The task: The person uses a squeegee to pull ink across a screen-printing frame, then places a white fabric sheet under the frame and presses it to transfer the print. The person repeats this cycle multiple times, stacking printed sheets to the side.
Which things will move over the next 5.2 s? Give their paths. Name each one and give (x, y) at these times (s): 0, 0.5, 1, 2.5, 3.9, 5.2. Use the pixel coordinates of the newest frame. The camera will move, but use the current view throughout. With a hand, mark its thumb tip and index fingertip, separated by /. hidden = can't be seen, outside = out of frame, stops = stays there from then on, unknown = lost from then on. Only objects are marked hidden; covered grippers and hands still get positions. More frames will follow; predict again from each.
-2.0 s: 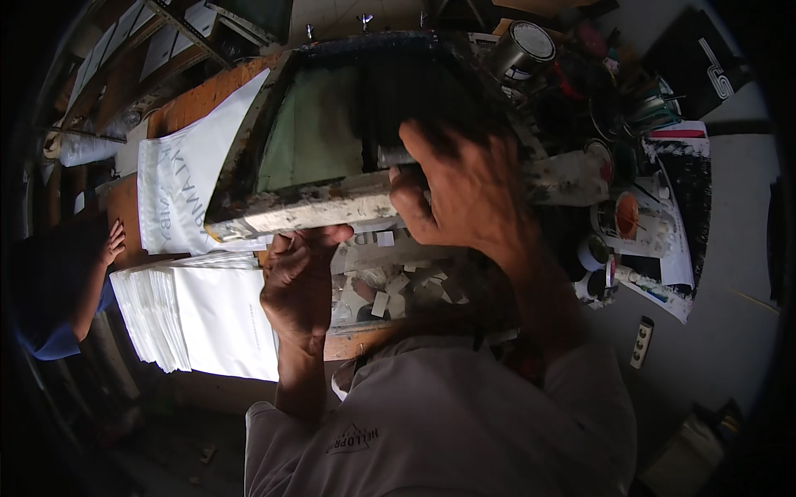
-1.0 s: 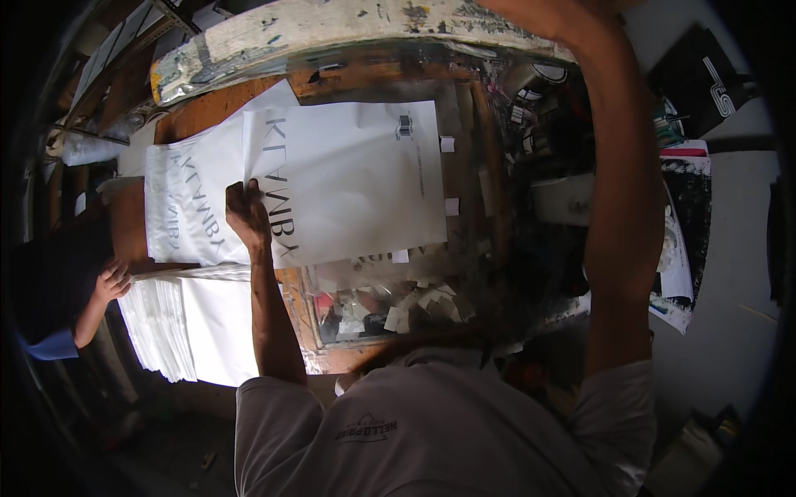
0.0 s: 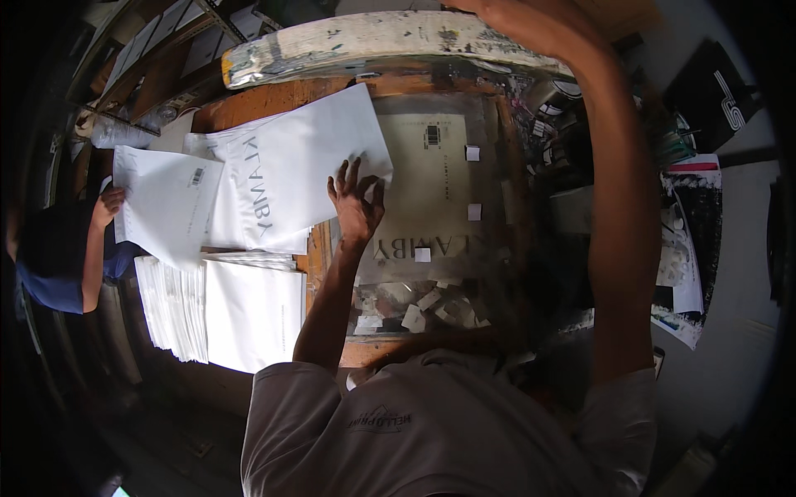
wooden screen-printing frame: (398, 43) (413, 43) (391, 53) (421, 172) (432, 104) (415, 107)
ink-stained squeegee: hidden hidden hidden (443, 112) (512, 45) (502, 45)
white printed fabric bag: (305, 164) (411, 166) (400, 183) (319, 181) (374, 200) (220, 230)
left hand: (381, 185)/(376, 177) (420, 224)/(413, 195) (417, 242)/(411, 212) (367, 275)/(389, 273) (280, 164)/(283, 164) (266, 225)/(260, 209)
right hand: outside/(487, 25) outside/(497, 19) (476, 2)/(493, 24) (441, 123)/(431, 103) (488, 58)/(503, 34) (493, 59)/(520, 47)

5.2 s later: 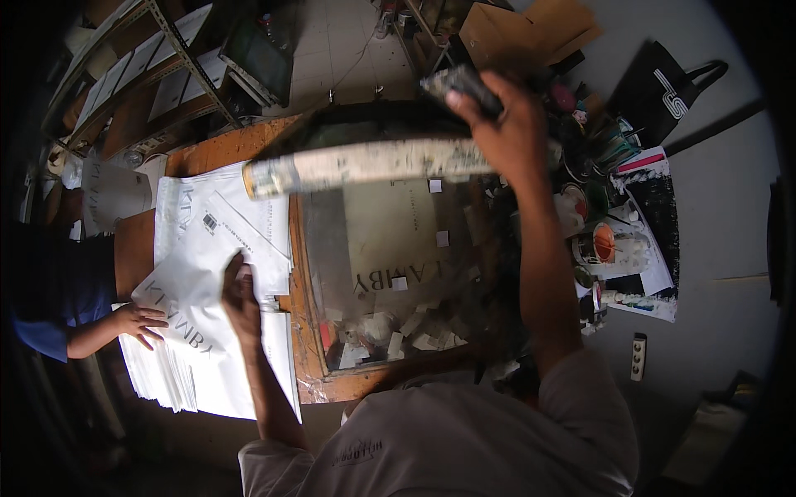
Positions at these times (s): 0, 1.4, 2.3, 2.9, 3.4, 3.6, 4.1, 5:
wooden screen-printing frame: (386, 147) (391, 208) (388, 208) (393, 207) (388, 209) (395, 206) (385, 207) (392, 209)
ink-stained squeegee: (460, 87) (440, 131) stops
white printed fabric bag: (205, 273) (139, 135) stops
small ink spatula: hidden (594, 158) (406, 198) (391, 154) (390, 205) (398, 154) (419, 263) (482, 209)
left hand: (248, 268)/(239, 253) (345, 318)/(358, 312) (348, 316)/(368, 307) (350, 318)/(369, 314) (348, 320)/(367, 317) (347, 317)/(368, 311) (345, 317)/(364, 316) (340, 312)/(355, 308)
right hand: (451, 99)/(473, 85) (584, 159)/(589, 149) (417, 207)/(410, 202) (395, 156)/(388, 147) (394, 204)/(389, 199) (402, 154)/(398, 148) (420, 265)/(414, 259) (482, 221)/(480, 205)

